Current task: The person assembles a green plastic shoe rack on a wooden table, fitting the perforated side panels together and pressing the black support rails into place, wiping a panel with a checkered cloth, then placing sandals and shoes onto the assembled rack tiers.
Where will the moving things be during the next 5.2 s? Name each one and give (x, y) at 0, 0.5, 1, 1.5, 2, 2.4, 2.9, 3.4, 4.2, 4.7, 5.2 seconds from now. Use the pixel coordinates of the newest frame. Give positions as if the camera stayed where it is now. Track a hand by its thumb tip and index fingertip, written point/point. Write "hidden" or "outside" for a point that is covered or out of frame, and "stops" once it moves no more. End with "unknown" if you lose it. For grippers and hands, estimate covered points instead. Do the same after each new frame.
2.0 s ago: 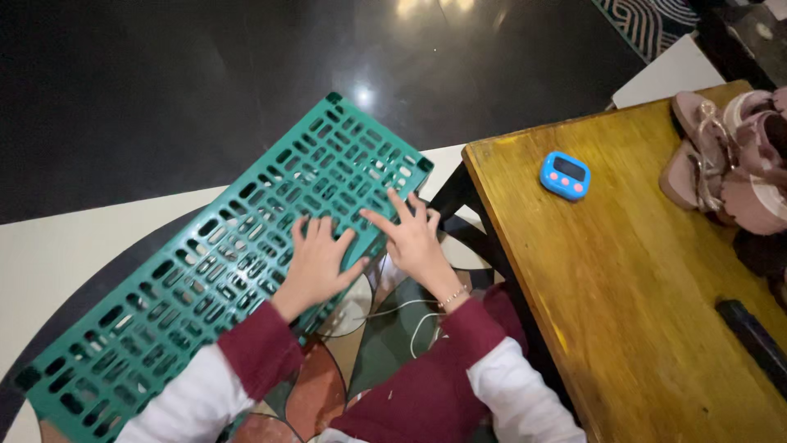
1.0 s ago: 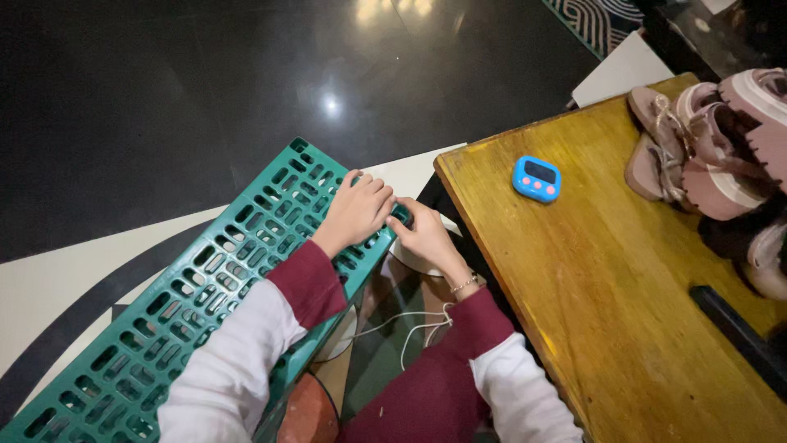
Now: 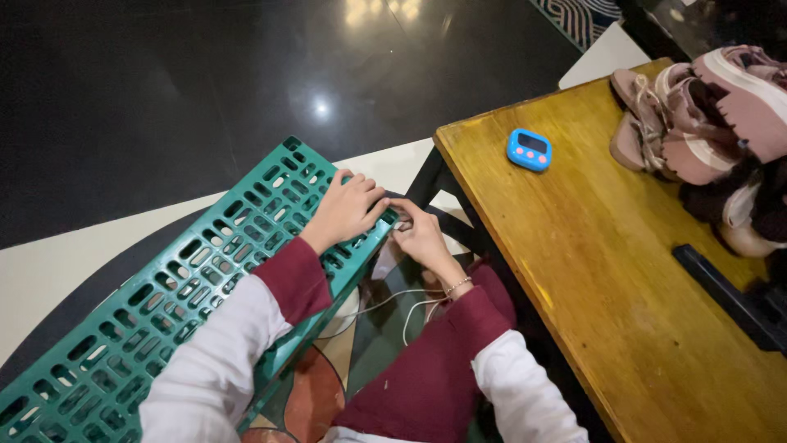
green plastic shoe rack: (182, 314) (189, 315) (173, 314) (155, 332) (178, 340) (180, 347) (185, 342) (194, 332) (202, 368) stops
left hand: (386, 202)/(378, 201) (387, 257)/(392, 205) (370, 248)/(379, 203) (371, 243)/(375, 201) (400, 247)/(404, 202) (322, 148)/(308, 145) (325, 155)/(312, 150) (327, 159)/(312, 154) (347, 174)/(345, 171) (350, 181)/(347, 187) (349, 183)/(349, 186)
right hand: (393, 230)/(391, 203) (394, 238)/(395, 210) (383, 245)/(386, 208) (380, 242)/(381, 202) (416, 232)/(409, 202) (409, 227)/(406, 209) (411, 225)/(406, 217) (409, 235)/(409, 232) (366, 204)/(363, 183) (359, 188)/(358, 192) (359, 186)/(356, 188)

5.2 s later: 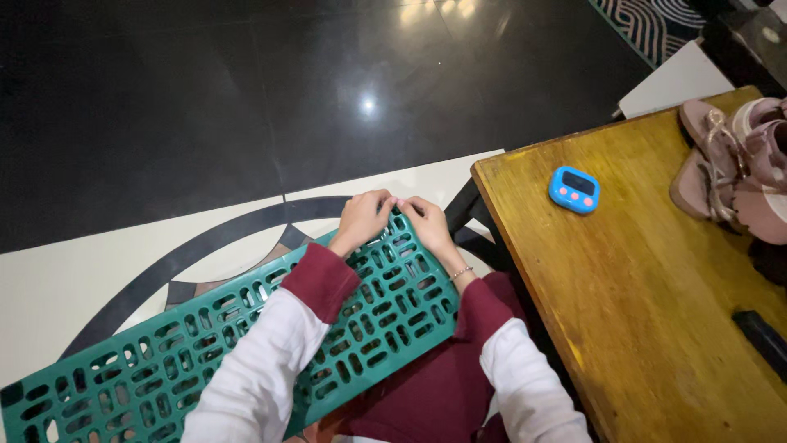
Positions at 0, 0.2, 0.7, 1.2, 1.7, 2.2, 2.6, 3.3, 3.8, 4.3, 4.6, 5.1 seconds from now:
green plastic shoe rack: (234, 363) (232, 359) (238, 348) (247, 339) (216, 332) (216, 295) (249, 267) (312, 227) (398, 274) stops
left hand: (393, 200)/(392, 202) (393, 200)/(390, 202) (395, 201)/(395, 199) (363, 168)/(361, 170) (365, 195)/(348, 193) (338, 141)/(326, 141) (339, 245)/(328, 219) (366, 236)/(356, 201) (505, 267)/(500, 239) (556, 355)/(607, 344) (567, 384)/(633, 375) (699, 423)/(715, 414)
right hand: (401, 203)/(398, 205) (401, 203)/(398, 196) (402, 199)/(401, 195) (397, 266)/(406, 237) (372, 244)/(373, 227) (327, 289)/(332, 257) (362, 257)/(358, 226) (436, 280)/(441, 240) (537, 326)/(561, 287) (621, 393)/(646, 352) (647, 409)/(662, 369) outside/(735, 436)

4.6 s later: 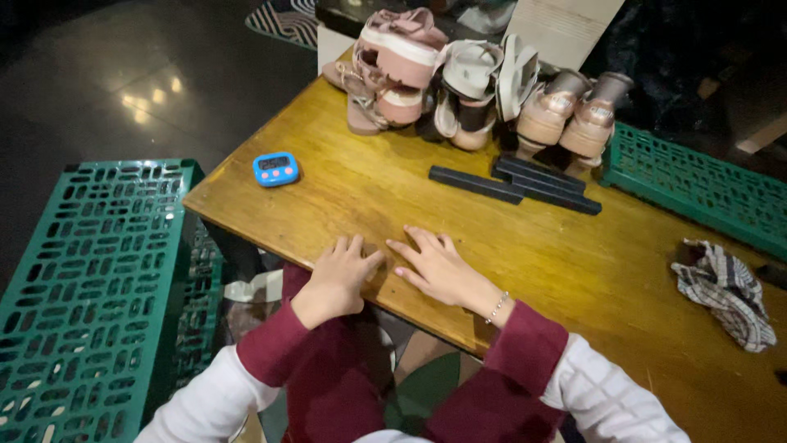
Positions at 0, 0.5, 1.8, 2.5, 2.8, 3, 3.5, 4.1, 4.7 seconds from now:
gray heeled sandal with silver straps: (610, 91) (610, 91) (610, 91) (618, 88) (629, 80) (624, 78) (654, 50) (536, 190) (486, 241)
left hand: (352, 299)/(379, 258) (441, 256)/(445, 244) (503, 222)/(502, 215) (615, 94)/(634, 56) (643, 115)/(653, 80) (644, 111)/(642, 84) (667, 93)/(655, 70) (502, 233)/(502, 198) (439, 261)/(438, 227)
right hand: (398, 272)/(390, 241) (454, 266)/(448, 247) (582, 105)/(607, 66) (604, 122)/(626, 96) (637, 125)/(662, 87) (647, 121)/(658, 95) (659, 113)/(684, 89) (533, 221)/(532, 191) (487, 259)/(476, 219)

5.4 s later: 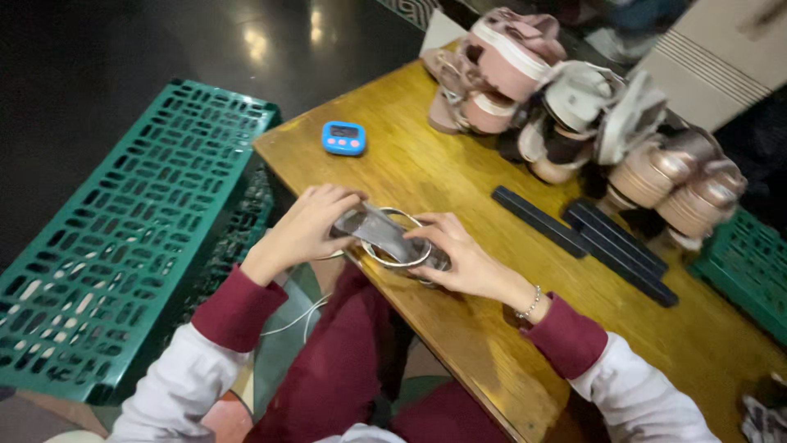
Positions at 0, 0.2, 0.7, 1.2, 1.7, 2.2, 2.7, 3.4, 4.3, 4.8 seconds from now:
gray heeled sandal with silver straps: (391, 240) (371, 229) (342, 224) (200, 256) (139, 265) (97, 274) (192, 287) (203, 317) (166, 344) (149, 348)
left hand: (358, 246)/(363, 202) (327, 219)/(340, 195) (340, 274)/(333, 234) (212, 304)/(188, 271) (172, 307)/(139, 284) (142, 308)/(104, 275) (215, 348)/(208, 327) (217, 358)/(211, 346) (133, 351)/(125, 342) (166, 364)/(158, 355)
right hand: (416, 274)/(407, 236) (403, 290)/(393, 239) (371, 284)/(375, 242) (251, 323)/(232, 268) (200, 325)/(176, 281) (160, 327)/(133, 277) (218, 353)/(207, 290) (218, 372)/(214, 319) (186, 374)/(160, 322) (180, 363)/(159, 342)

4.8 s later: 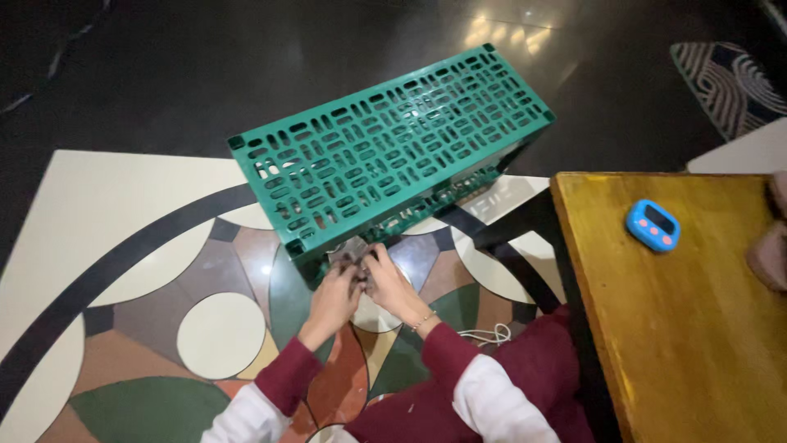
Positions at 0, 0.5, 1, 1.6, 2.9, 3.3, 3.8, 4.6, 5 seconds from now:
gray heeled sandal with silver straps: (353, 261) (348, 257) (345, 253) (339, 247) (339, 247) (339, 247) hidden hidden hidden
left hand: (359, 283)/(357, 272) (358, 279)/(350, 255) (357, 273)/(344, 246) (352, 264)/(359, 241) (529, 294)/(542, 284) (673, 384)/(704, 371) outside outside outside
right hand: (365, 288)/(364, 264) (359, 261)/(356, 235) (364, 269)/(358, 247) (374, 273)/(367, 245) (543, 310)/(564, 270) (687, 408)/(737, 374) outside outside outside

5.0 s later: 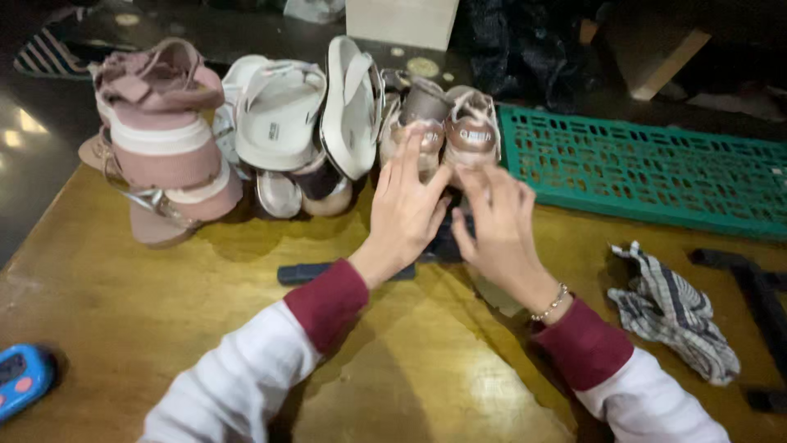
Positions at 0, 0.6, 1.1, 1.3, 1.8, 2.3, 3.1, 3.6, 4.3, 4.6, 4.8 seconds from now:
gray heeled sandal with silver straps: (423, 103) (434, 94) (473, 52) (482, 40) (313, 288) (288, 348) (263, 359) (239, 381) (242, 386) (255, 382) (247, 375)
left hand: (443, 199)/(450, 158) (437, 184)/(447, 148) (438, 214)/(457, 173) (426, 213)/(432, 162) (313, 345)/(301, 285) (262, 380)/(248, 323) (172, 398)/(164, 376) (146, 388)/(135, 374) (135, 415)/(131, 408) (146, 405)/(143, 407) (139, 395)/(140, 392)
right hand: (456, 213)/(463, 167) (459, 143)/(465, 107) (452, 131)/(483, 80) (459, 133)/(497, 82) (375, 347)/(348, 304) (325, 412)/(294, 372) (329, 361)/(318, 342) (298, 386)/(277, 369) (288, 413)/(267, 380) (287, 415)/(264, 385) (284, 416)/(257, 397)

